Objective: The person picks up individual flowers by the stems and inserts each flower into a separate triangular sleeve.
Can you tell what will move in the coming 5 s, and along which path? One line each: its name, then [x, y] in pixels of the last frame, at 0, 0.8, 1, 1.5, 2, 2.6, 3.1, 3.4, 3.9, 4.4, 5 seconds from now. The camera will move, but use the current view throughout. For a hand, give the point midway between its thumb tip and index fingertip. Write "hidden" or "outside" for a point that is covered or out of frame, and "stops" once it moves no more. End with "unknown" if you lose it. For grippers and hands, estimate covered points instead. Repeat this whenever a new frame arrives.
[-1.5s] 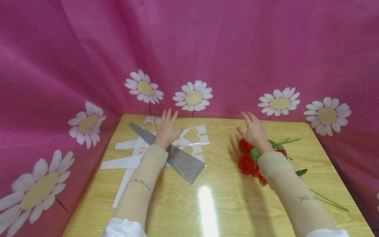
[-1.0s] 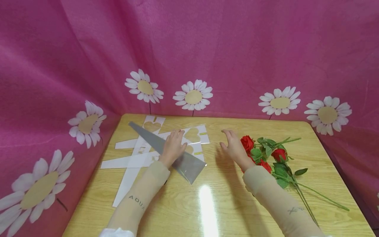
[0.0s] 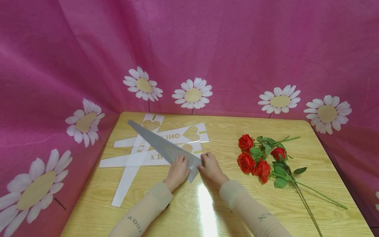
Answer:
left hand: [191, 162] [192, 163] [192, 162] [193, 162] [199, 161] [201, 162] [203, 161] [205, 161] [208, 161] [210, 161] [206, 161]

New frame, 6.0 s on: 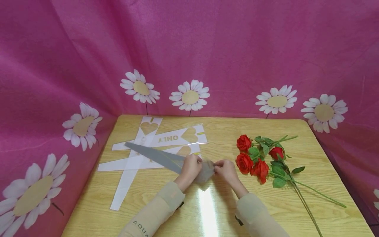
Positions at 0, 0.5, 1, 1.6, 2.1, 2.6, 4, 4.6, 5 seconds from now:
right hand: [216, 165] [222, 161] [220, 160] [249, 147] [280, 154] [285, 160] [283, 159] stops

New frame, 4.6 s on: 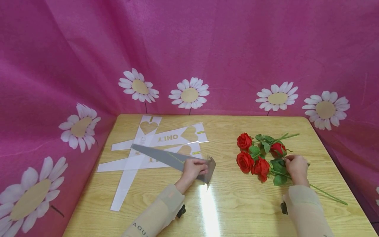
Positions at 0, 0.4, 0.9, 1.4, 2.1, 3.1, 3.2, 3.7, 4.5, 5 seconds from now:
red rose with stem: [293, 174] [294, 172] [298, 165] [298, 162] [293, 159] [287, 151] [287, 151] [285, 145] [300, 136] [293, 144]
red rose with stem: [296, 179] [295, 177] [297, 172] [297, 167] [295, 163] [293, 163] [292, 162] [288, 159] stops
right hand: [285, 157] [286, 155] [288, 149] [287, 144] [278, 144] [272, 143] [272, 142] [274, 139] [318, 135] [311, 142]

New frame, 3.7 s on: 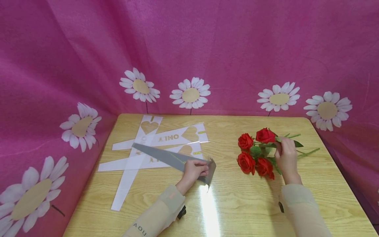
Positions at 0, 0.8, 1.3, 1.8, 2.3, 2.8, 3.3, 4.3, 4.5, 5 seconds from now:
red rose with stem: [287, 145] [302, 136] [295, 145] [280, 151] [267, 153] [251, 155] [244, 156] [235, 160] [232, 160] [226, 161]
left hand: [209, 164] [210, 163] [210, 162] [210, 162] [210, 162] [212, 162] [212, 162] [213, 161] [214, 160] [216, 157]
right hand: [275, 140] [320, 135] [312, 143] [302, 147] [290, 145] [278, 143] [271, 143] [257, 146] [256, 146] [250, 147]

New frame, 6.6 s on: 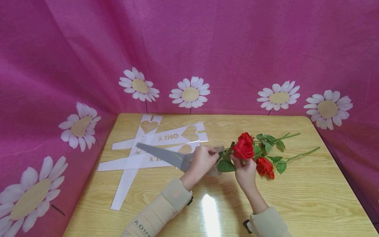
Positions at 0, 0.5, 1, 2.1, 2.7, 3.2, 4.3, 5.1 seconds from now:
gray triangular flower sleeve: [182, 161] [183, 160] [183, 159] [182, 158] [186, 158] [191, 157] [198, 153] [198, 152]
red rose with stem: [212, 161] [209, 161] [206, 162] hidden [208, 155] [210, 151] [207, 145] [206, 145]
left hand: [219, 153] [221, 152] [222, 150] [225, 150] [222, 143] [220, 137] [215, 125] [217, 126]

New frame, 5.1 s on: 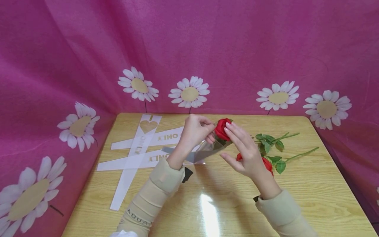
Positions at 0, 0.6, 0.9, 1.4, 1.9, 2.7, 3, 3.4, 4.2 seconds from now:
gray triangular flower sleeve: [198, 152] [196, 149] [194, 148] [194, 147] [196, 147] [199, 148] [201, 148] [204, 150] [204, 145]
red rose with stem: [205, 145] [201, 146] [198, 146] [197, 146] [199, 146] [202, 147] [203, 147] [205, 148] [207, 140]
left hand: [217, 126] [218, 126] [219, 127] [219, 127] [220, 128] [226, 133] [230, 132] [215, 135] [205, 133]
right hand: [224, 142] [221, 144] [220, 145] [219, 146] [234, 149] [214, 157] [215, 154] [216, 155] [230, 136]

